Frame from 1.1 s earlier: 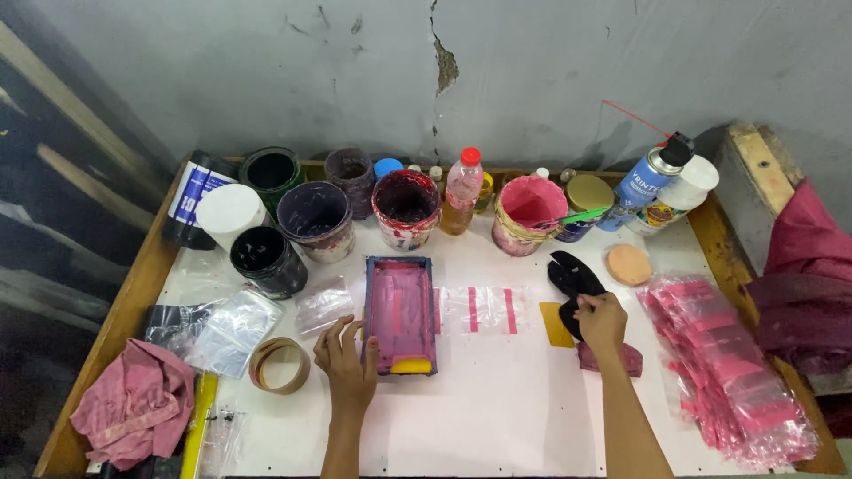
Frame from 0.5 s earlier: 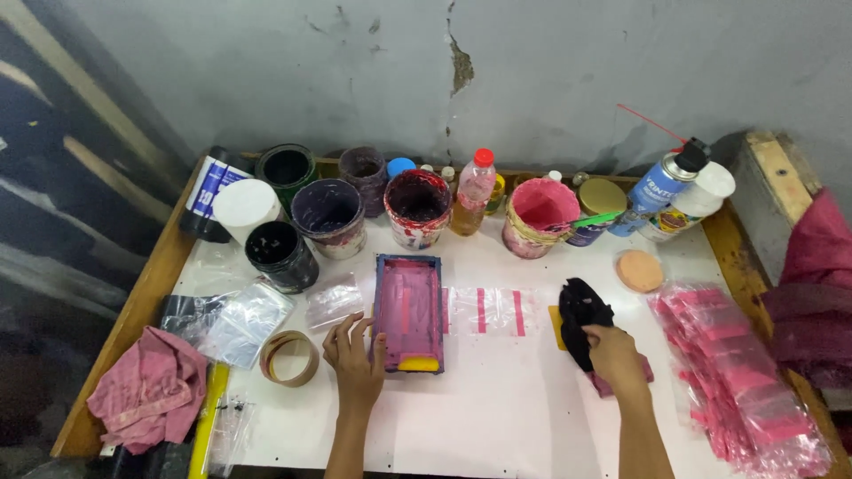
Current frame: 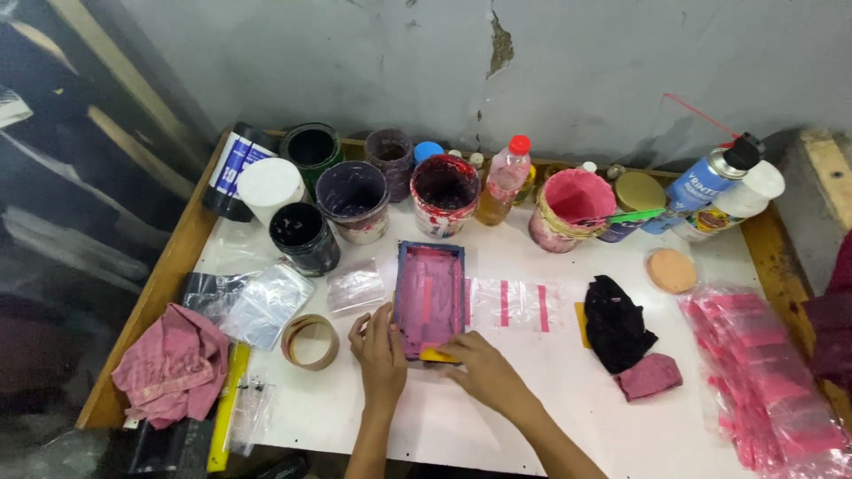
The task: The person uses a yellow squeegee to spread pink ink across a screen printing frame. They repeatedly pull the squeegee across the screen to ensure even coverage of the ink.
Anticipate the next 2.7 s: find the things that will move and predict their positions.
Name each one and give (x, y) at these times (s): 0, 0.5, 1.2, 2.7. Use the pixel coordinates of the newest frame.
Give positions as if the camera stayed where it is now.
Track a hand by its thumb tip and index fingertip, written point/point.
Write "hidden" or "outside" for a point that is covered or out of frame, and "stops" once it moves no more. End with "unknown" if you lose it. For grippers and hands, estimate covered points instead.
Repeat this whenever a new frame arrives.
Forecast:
yellow squeegee: (441, 355) (439, 331) (432, 263) (437, 284)
left hand: (391, 328)/(391, 306) (393, 330)/(391, 304) (396, 330)/(393, 306) (468, 364)/(390, 324)
right hand: (440, 370)/(434, 349) (444, 332)/(447, 342) (442, 269)/(439, 270) (446, 294)/(435, 284)

